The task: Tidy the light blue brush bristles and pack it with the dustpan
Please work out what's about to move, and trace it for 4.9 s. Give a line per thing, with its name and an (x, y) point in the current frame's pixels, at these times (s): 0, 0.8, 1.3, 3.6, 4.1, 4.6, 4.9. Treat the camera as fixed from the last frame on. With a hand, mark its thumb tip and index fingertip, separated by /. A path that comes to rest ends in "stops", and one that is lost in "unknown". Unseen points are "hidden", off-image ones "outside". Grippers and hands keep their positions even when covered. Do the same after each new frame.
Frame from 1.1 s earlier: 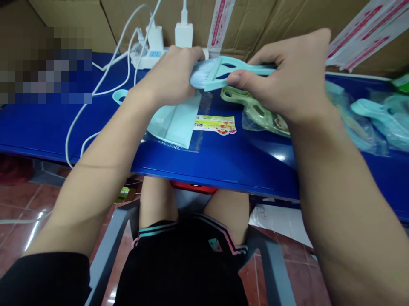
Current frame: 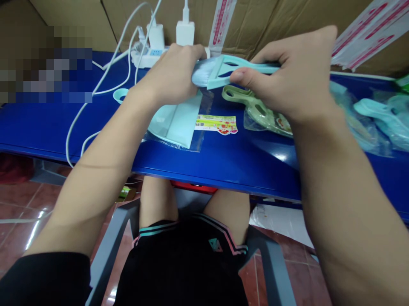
light blue hand brush: (234, 70) (233, 70) (234, 69) (245, 35) (262, 35) (264, 21) (265, 11)
left hand: (186, 89)/(202, 67) (188, 92)/(207, 68) (187, 92)/(206, 68) (204, 82)/(219, 36) (225, 98)/outside (235, 57)/outside (220, 105)/outside
right hand: (230, 57)/(240, 84) (228, 58)/(239, 82) (220, 58)/(242, 84) outside unknown

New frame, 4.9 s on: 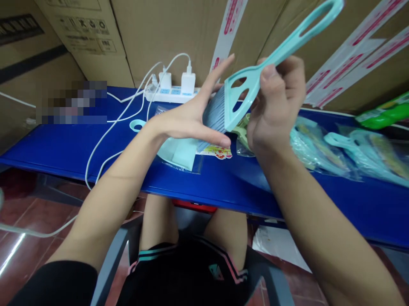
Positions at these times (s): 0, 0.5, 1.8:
light blue hand brush: (246, 85) (247, 81) (155, 137)
left hand: (219, 137)/(229, 60) (221, 130)/(223, 67) (127, 118)/(128, 116)
right hand: (263, 76)/(253, 68) (239, 111)/(254, 45) (149, 160)/(154, 127)

